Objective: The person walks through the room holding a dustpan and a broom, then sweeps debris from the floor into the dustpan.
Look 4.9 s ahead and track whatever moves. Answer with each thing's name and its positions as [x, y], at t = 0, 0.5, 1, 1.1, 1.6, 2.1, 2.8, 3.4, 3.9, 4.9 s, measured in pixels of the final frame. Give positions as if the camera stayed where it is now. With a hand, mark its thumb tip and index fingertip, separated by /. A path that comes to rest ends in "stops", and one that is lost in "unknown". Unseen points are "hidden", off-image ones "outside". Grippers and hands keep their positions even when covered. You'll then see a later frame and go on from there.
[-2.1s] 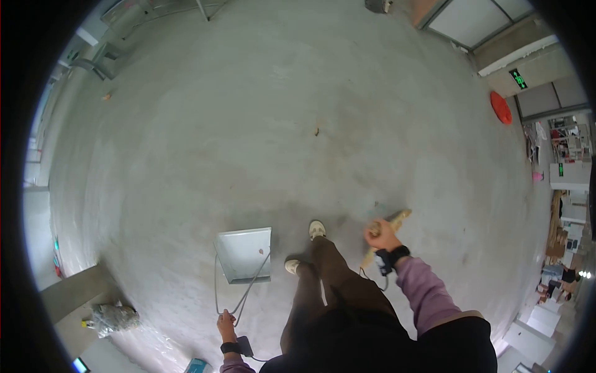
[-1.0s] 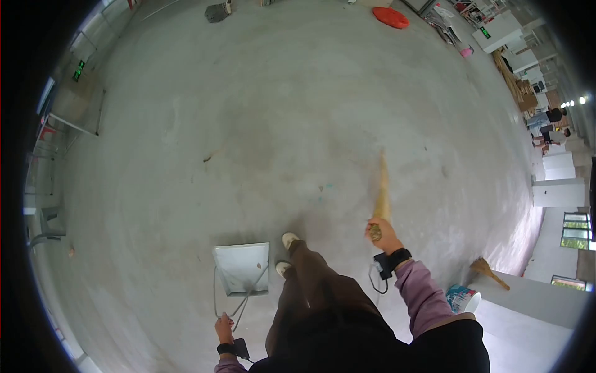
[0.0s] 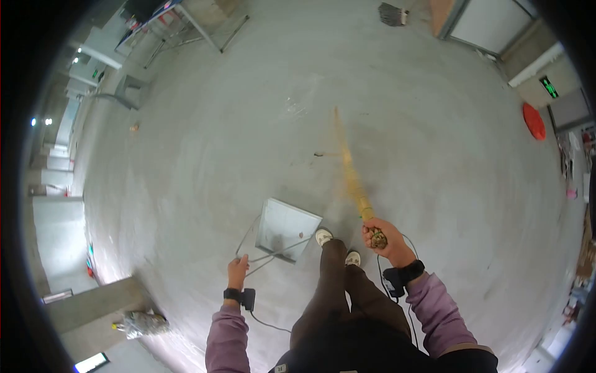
metal dustpan with wire handle: [286, 229] [252, 229] [242, 220] [239, 218] [232, 218] [226, 223] [228, 248] [228, 258] [226, 268] [220, 278]
straw broom: [353, 184] [280, 209] [273, 157] [278, 131] [291, 136] [273, 221] [303, 194] [262, 252] [260, 229] [235, 254]
small dark scrap: [319, 154] [319, 154] [319, 154] [319, 154] [319, 154] [292, 197] [264, 246] [265, 251] [260, 259] [261, 264]
clear plastic wrapper: [296, 103] [296, 103] [296, 103] [296, 103] [296, 103] hidden hidden hidden [213, 207] [219, 277]
left hand: [245, 256]/[247, 265] [238, 254]/[240, 262] [232, 248]/[234, 255] [231, 246]/[233, 253] [229, 243]/[230, 249] [229, 252]/[232, 257] [230, 271]/[232, 277] [232, 279]/[235, 285] [231, 289]/[236, 295] [229, 294]/[234, 297]
right hand: [363, 225]/[362, 228] [286, 228]/[287, 232] [293, 196]/[295, 199] [297, 170]/[299, 172] [330, 187]/[337, 181] [331, 250]/[338, 236] [347, 256]/[356, 250] [316, 295]/[324, 285] [308, 280]/[314, 271] [278, 289]/[283, 277]

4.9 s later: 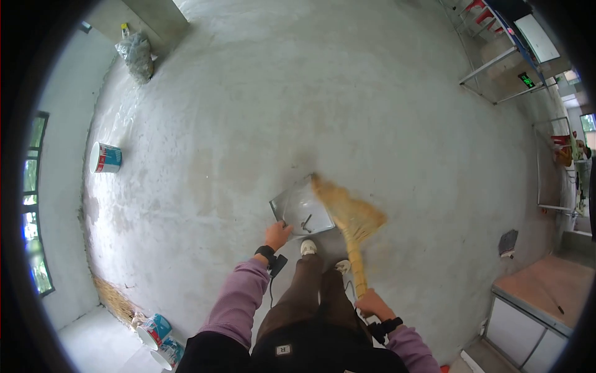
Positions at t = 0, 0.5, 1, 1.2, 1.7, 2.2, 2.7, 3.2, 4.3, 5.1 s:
metal dustpan with wire handle: [304, 206] [290, 214] [270, 204] [254, 188] [233, 137] [262, 80] [293, 37] [311, 25] [324, 15] outside
straw broom: [352, 228] [344, 249] [391, 216] [394, 185] [370, 55] [376, 8] [422, 34] outside outside outside
small dark scrap: [307, 220] [294, 215] [281, 209] [267, 197] [276, 145] [286, 97] [297, 60] [311, 43] [325, 36] [324, 12]
clear plastic wrapper: [303, 202] [280, 198] [257, 194] [248, 192] [266, 111] [286, 51] [302, 13] outside outside outside
left hand: [292, 227]/[285, 230] [275, 229]/[269, 233] [244, 223]/[241, 226] [221, 207]/[222, 215] [192, 161]/[191, 168] [221, 91]/[220, 96] [252, 46]/[251, 51] [275, 21]/[274, 23] [294, 11]/[295, 12] outside
right hand: [358, 305]/[367, 300] [389, 317]/[394, 316] [410, 251]/[405, 254] [400, 198]/[397, 200] [355, 48]/[353, 52] [391, 22]/[389, 25] [405, 35]/[407, 35] outside outside outside

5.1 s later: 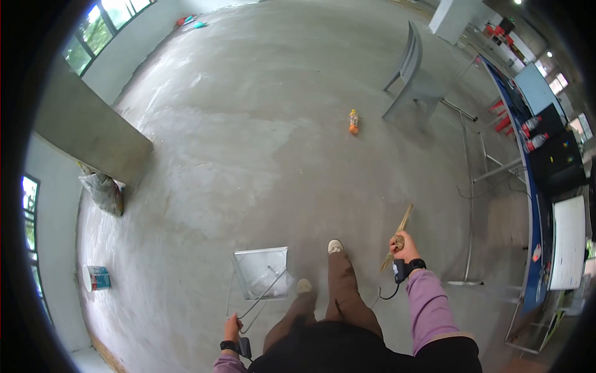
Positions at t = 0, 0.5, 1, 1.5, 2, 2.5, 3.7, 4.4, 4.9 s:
metal dustpan with wire handle: [262, 272] [272, 279] [302, 306] [329, 340] [311, 314] [291, 266] [212, 232] [190, 194] [170, 182]
straw broom: [399, 233] [333, 168] [290, 208] [285, 296] [312, 138] [272, 132] [165, 155] [197, 66] [134, 115]
small dark scrap: [272, 270] [280, 274] [307, 299] hidden hidden hidden hidden hidden hidden
clear plastic wrapper: [267, 284] [281, 288] [313, 315] [341, 340] [327, 314] [306, 268] [224, 232] [200, 195] [177, 181]
left hand: [234, 313]/[237, 320] [256, 324]/[262, 331] [311, 356]/[317, 359] outside [326, 367]/[334, 369] [299, 337]/[306, 339] [214, 284]/[222, 286] [178, 239]/[183, 240] [158, 214]/[161, 215]
right hand: [395, 232]/[397, 236] [338, 191]/[339, 194] [343, 237]/[343, 236] [319, 280]/[320, 282] [343, 135]/[343, 140] [316, 135]/[314, 140] [185, 141]/[187, 143] [204, 73]/[206, 74] [146, 107]/[148, 109]

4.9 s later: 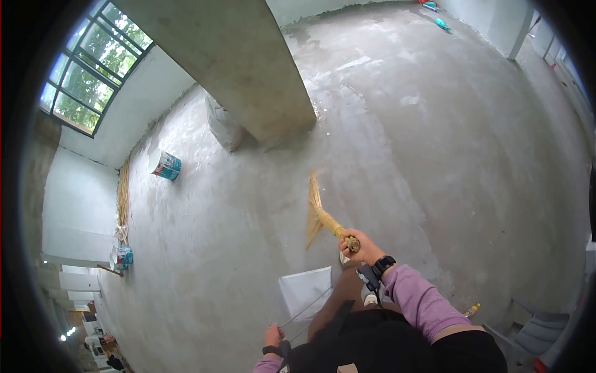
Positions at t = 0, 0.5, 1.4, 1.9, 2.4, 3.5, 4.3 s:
metal dustpan with wire handle: [306, 293] [291, 249] [309, 195] [331, 162] [343, 160] [417, 151] [452, 132]
straw broom: [322, 215] [395, 178] [335, 94] [428, 127] [466, 148] [508, 132] [538, 171]
clear plastic wrapper: [314, 303] [298, 260] [313, 208] [331, 174] [336, 169] [414, 164] [448, 137]
left hand: [276, 323]/[278, 329] [263, 281]/[265, 287] [261, 224]/[263, 231] [286, 178]/[284, 187] [297, 157]/[294, 164] [370, 124]/[368, 127] [430, 111]/[426, 112]
right hand: [348, 234]/[347, 237] [406, 202]/[404, 206] [357, 102]/[354, 105] [451, 159]/[440, 160] [460, 174]/[454, 174] [508, 150]/[504, 151] [540, 193]/[533, 188]

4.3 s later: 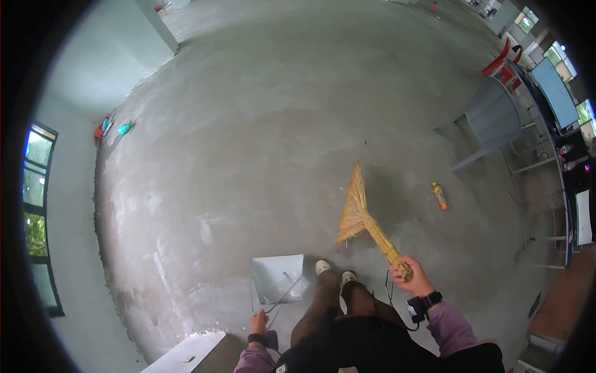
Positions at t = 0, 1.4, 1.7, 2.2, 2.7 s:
metal dustpan with wire handle: [278, 279] [318, 244] [334, 234] [351, 226] [348, 222]
straw broom: [365, 217] [458, 227] [476, 210] [457, 202] [450, 186]
orange drink bottle: [440, 196] [440, 196] [440, 196] [437, 162] [383, 173]
small dark scrap: [287, 276] [325, 247] [341, 236] [358, 228] [355, 224]
clear plastic wrapper: [287, 289] [317, 257] [341, 250] [350, 238] [348, 233]
left hand: [261, 311]/[264, 316] [290, 270]/[290, 276] [303, 271]/[302, 279] [320, 255]/[317, 262] [321, 247]/[318, 256]
right hand: [402, 258]/[389, 262] [450, 254]/[448, 256] [471, 231]/[471, 232] [478, 238]/[477, 242] [444, 209]/[445, 211]

